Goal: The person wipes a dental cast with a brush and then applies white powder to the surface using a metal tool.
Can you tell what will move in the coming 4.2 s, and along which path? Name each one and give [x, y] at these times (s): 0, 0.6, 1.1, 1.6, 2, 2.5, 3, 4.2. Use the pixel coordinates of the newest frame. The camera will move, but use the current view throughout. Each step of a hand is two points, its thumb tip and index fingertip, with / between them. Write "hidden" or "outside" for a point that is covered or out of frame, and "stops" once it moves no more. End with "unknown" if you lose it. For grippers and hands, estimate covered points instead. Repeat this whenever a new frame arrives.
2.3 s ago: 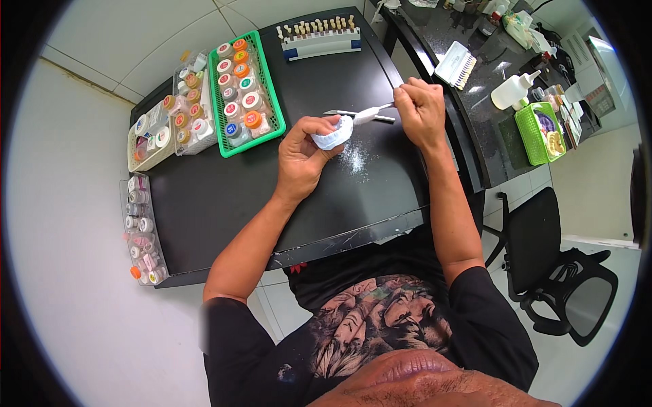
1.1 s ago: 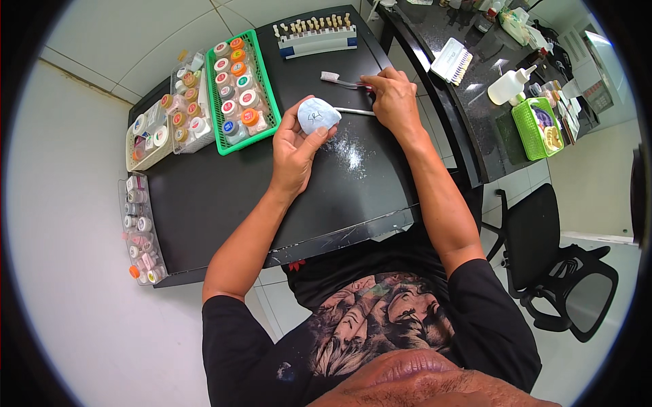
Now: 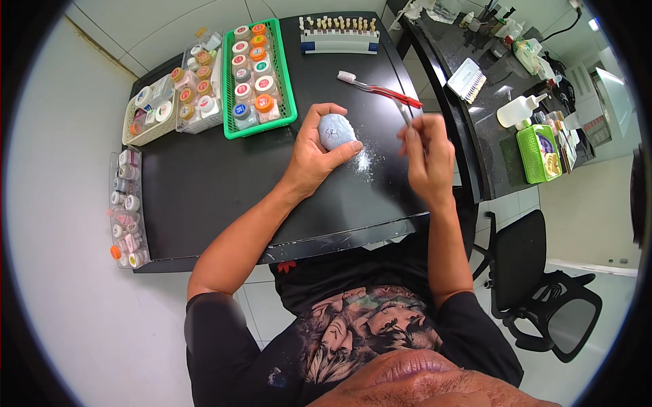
pale blue dental cast: [336, 132] [348, 138] [351, 147] stops
metal carving knife: [410, 120] [397, 154] [391, 161] [384, 163] stops
left hand: [359, 148]/[342, 110] [358, 147]/[355, 117] [368, 170]/[360, 124] [375, 170]/[368, 126] [374, 168]/[368, 125] stops
right hand: [407, 129]/[409, 125] [396, 160]/[396, 146] [392, 165]/[390, 152] [389, 170]/[386, 153] stops

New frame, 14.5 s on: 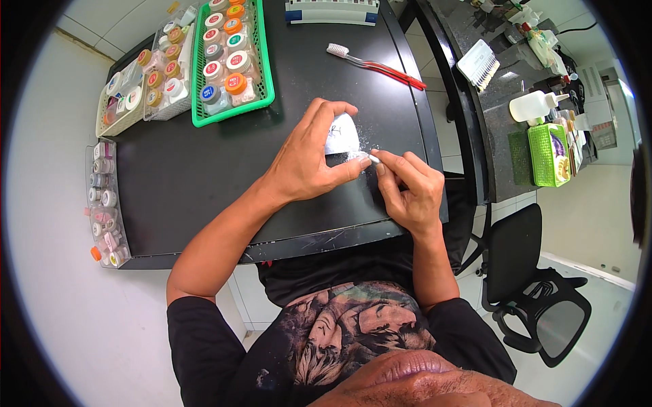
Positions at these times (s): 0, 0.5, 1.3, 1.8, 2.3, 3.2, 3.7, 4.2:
pale blue dental cast: [341, 135] [342, 136] [342, 135] [342, 138] [341, 144] [340, 149] stops
left hand: [361, 165]/[352, 112] [362, 164]/[353, 112] [363, 161]/[351, 114] [363, 162]/[354, 117] [359, 165]/[355, 126] [357, 164]/[353, 136] stops

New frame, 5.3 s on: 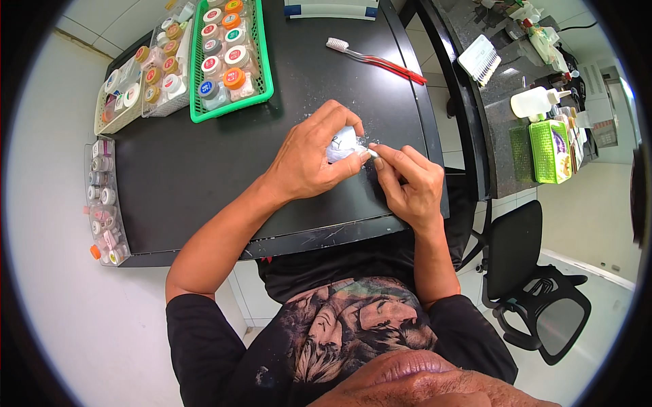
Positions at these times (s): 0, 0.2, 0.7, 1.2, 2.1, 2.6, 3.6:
pale blue dental cast: [341, 143] [341, 143] [342, 144] [341, 144] [337, 125] [338, 129] [336, 124]
metal carving knife: [375, 155] [374, 155] [374, 154] [374, 153] [387, 140] [388, 137] [375, 150]
left hand: [360, 159]/[354, 132] [358, 160]/[353, 131] [363, 157]/[353, 133] [361, 157]/[353, 133] [354, 145]/[348, 96] [359, 152]/[348, 101] [362, 159]/[360, 121]
right hand: [376, 159]/[374, 147] [377, 160]/[373, 148] [375, 159]/[374, 146] [376, 159]/[374, 146] [394, 151]/[391, 131] [390, 146]/[388, 128] [374, 154]/[378, 152]

